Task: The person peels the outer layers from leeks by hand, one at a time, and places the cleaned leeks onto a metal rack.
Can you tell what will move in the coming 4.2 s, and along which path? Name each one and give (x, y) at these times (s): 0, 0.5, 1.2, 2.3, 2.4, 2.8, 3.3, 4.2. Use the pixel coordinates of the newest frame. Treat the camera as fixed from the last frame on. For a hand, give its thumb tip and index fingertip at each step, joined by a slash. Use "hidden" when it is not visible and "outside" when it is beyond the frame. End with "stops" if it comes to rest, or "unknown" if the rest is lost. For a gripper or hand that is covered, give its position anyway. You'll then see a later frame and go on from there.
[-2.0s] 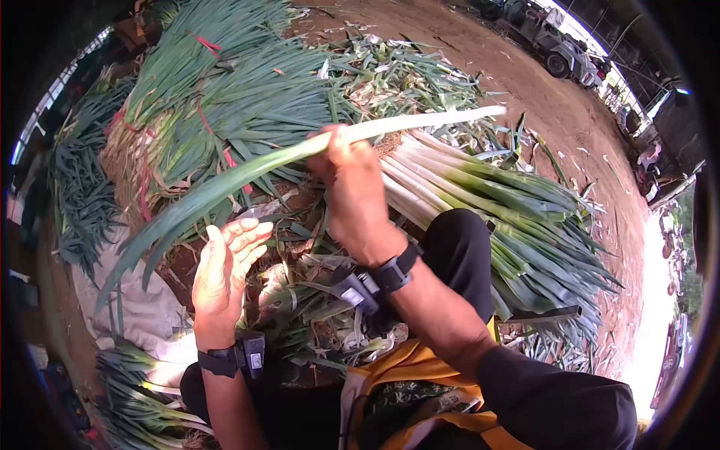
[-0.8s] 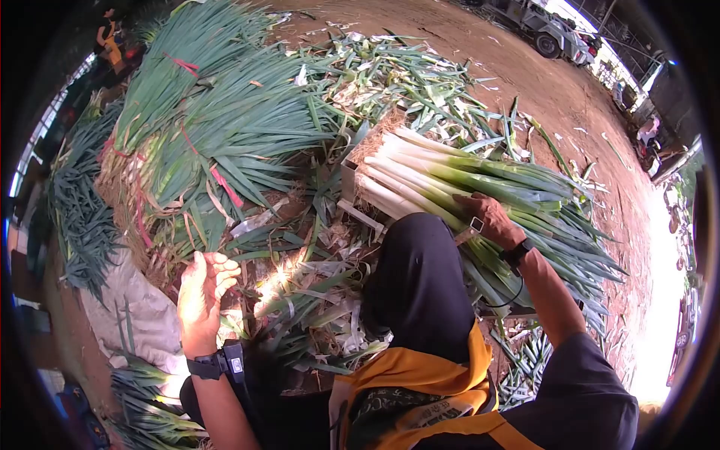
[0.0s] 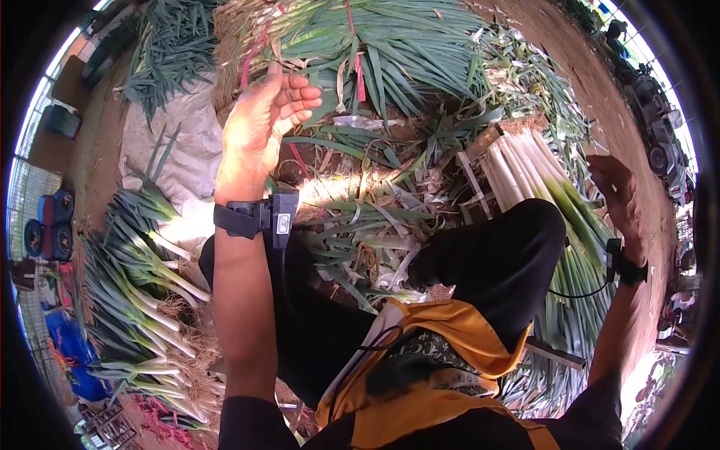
leek bundle with red ties: (360, 28) (360, 28) (360, 28) (360, 28) (360, 28) (360, 28) (360, 28) (337, 22)
clump of leek peel scraps: (366, 231) (371, 232) (372, 255) hidden hidden hidden hidden hidden
handful of green leaf scraps: (354, 137) (354, 137) (354, 137) (354, 137) (354, 137) (353, 148) (549, 32) hidden
left hand: (273, 66)/(300, 82) (238, 76)/(270, 92) (237, 76)/(257, 94) (215, 83)/(244, 98) (220, 79)/(246, 96) (238, 71)/(252, 88) (258, 54)/(275, 70) (255, 53)/(273, 71)
right hand: (596, 177)/(592, 164) (387, 207)/(381, 165) (364, 249)/(353, 236) (379, 159)/(368, 124) (377, 165)/(373, 127) (371, 160)/(371, 159) (582, 43)/(585, 31) (346, 26)/(356, 29)

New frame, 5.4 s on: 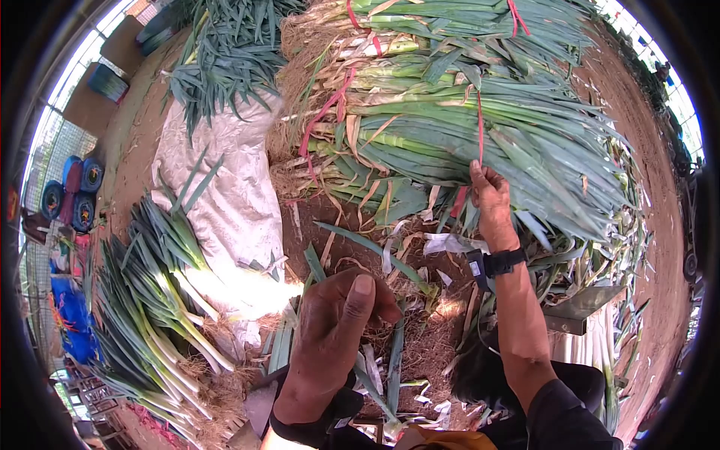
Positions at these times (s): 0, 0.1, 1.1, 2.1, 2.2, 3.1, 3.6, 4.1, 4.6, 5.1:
leek bundle with red ties: (459, 129) (462, 128) (498, 232) (455, 148) (458, 155) stops
left hand: (366, 275)/(388, 301) (373, 277)/(395, 303) (431, 291)/(479, 271) (276, 269)/(331, 227) (288, 274)/(337, 232) (442, 325)/(450, 300) (429, 367)/(425, 342) (440, 393)/(430, 369) (452, 404)/(446, 380) (435, 432)/(442, 404)

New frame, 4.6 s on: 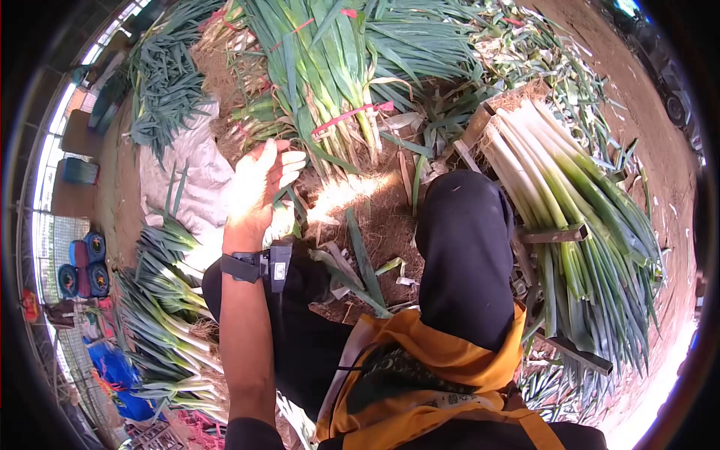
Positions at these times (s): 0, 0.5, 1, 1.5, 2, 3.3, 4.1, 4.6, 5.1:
long knife with orange handle: hidden hidden hidden (375, 139) (373, 139) hidden (347, 39) (404, 137) (489, 294)
left hand: (270, 138)/(287, 145) (240, 139)/(262, 140) (237, 152)/(264, 145) (231, 150)/(255, 146) (231, 150)/(257, 148) (234, 160)/(257, 148) (232, 152)/(253, 146) (231, 147)/(252, 145) (250, 152)/(275, 150)
right hand: (490, 316)/(488, 314) (459, 293)/(461, 287) (455, 275)/(457, 270) (444, 264)/(448, 260) (437, 260)/(441, 256) (431, 254)/(438, 249) (382, 73)/(381, 64) (432, 209)/(440, 203) (498, 379)/(500, 381)

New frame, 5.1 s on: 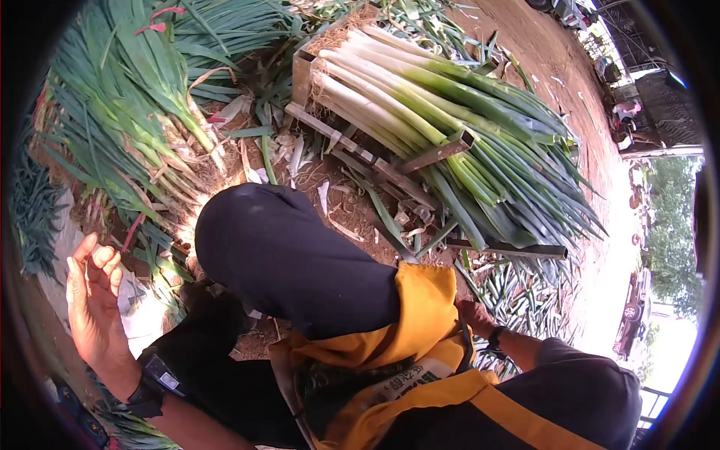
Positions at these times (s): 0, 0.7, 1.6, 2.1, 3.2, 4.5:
long knife with orange handle: (394, 242) (410, 220) (410, 220) hidden hidden hidden
thick leafy leek: hidden hidden hidden hidden (187, 87) (70, 232)
left hand: (72, 261)/(93, 239) (82, 251)/(101, 233) (82, 246)/(106, 228) (63, 258)/(84, 243) (58, 374)/(61, 336) (25, 270)/(40, 227)
right hand: (453, 310)/(457, 310) (441, 233)/(441, 232) (479, 265)/(482, 264) (438, 231)/(434, 219) (210, 120)/(213, 115) (109, 270)/(92, 241)

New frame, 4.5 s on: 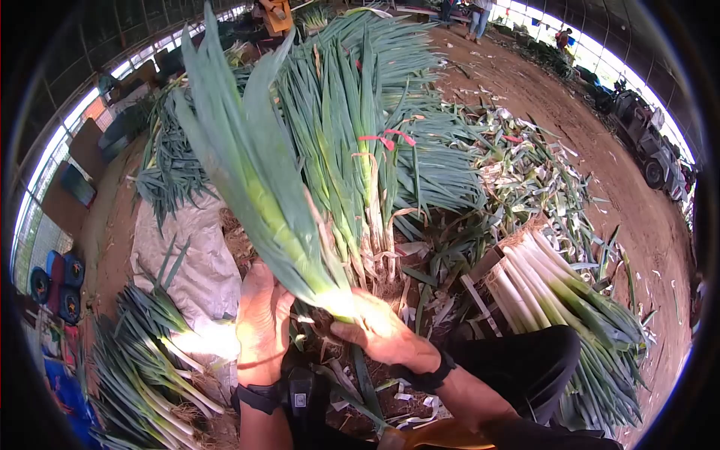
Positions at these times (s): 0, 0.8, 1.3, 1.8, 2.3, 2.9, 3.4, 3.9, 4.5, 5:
thick leafy leek: (309, 276) (307, 301) (313, 300) (293, 300) (256, 297) (287, 304) (244, 298) (214, 299) (246, 298) (296, 296)
stripped outer leek leaves: hidden hidden hidden (406, 274) (394, 355) (409, 370) (390, 383) (389, 358) (388, 298) (354, 297)
left hand: (258, 265)/(281, 245) (288, 278)/(305, 269) (301, 281)/(311, 271) (268, 269)/(292, 272) (234, 263)/(251, 261) (267, 268)/(283, 268) (217, 261)/(241, 264) (179, 265)/(206, 269) (212, 262)/(231, 254) (254, 263)/(277, 259)
right hand: (336, 329)/(328, 299) (318, 334)/(327, 314) (325, 331)/(330, 309) (353, 338)/(351, 335) (388, 385)/(388, 372) (386, 386)/(386, 380) (385, 374)/(390, 364) (394, 403)/(396, 388) (343, 346)/(350, 326) (339, 339)/(347, 318)

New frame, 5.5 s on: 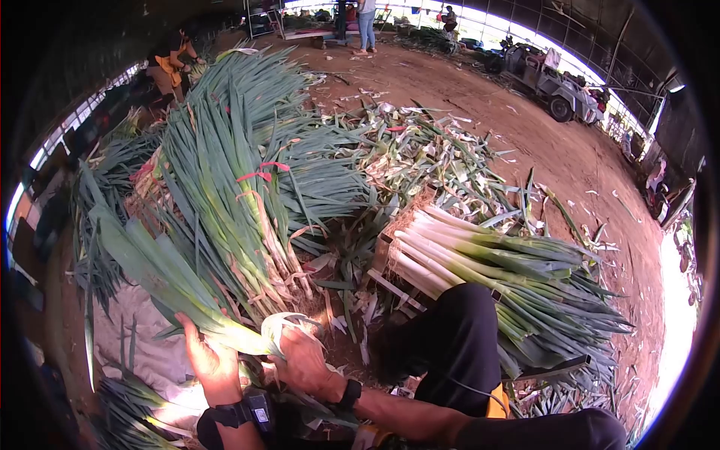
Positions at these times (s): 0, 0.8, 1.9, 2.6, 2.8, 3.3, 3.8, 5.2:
thick leafy leek: (219, 326) (222, 311) (154, 344) (129, 356) (123, 359) (162, 333) (169, 331) (148, 339)
stripped outer leek leaves: (281, 326) (278, 326) (308, 388) (311, 404) (334, 213) hidden hidden hidden
left hand: (180, 315)/(196, 301) (213, 315)/(210, 297) (130, 327)/(141, 320) (97, 354)/(111, 341) (99, 357)/(110, 343) (152, 324)/(149, 310) (157, 319)/(156, 306) (122, 332)/(121, 315)
right hand: (273, 357)/(275, 337) (276, 353)/(264, 334) (324, 424)/(311, 414) (334, 395)/(333, 385) (365, 196)/(376, 180) (217, 370)/(207, 337) (222, 361)/(222, 353) (307, 387)/(305, 378)

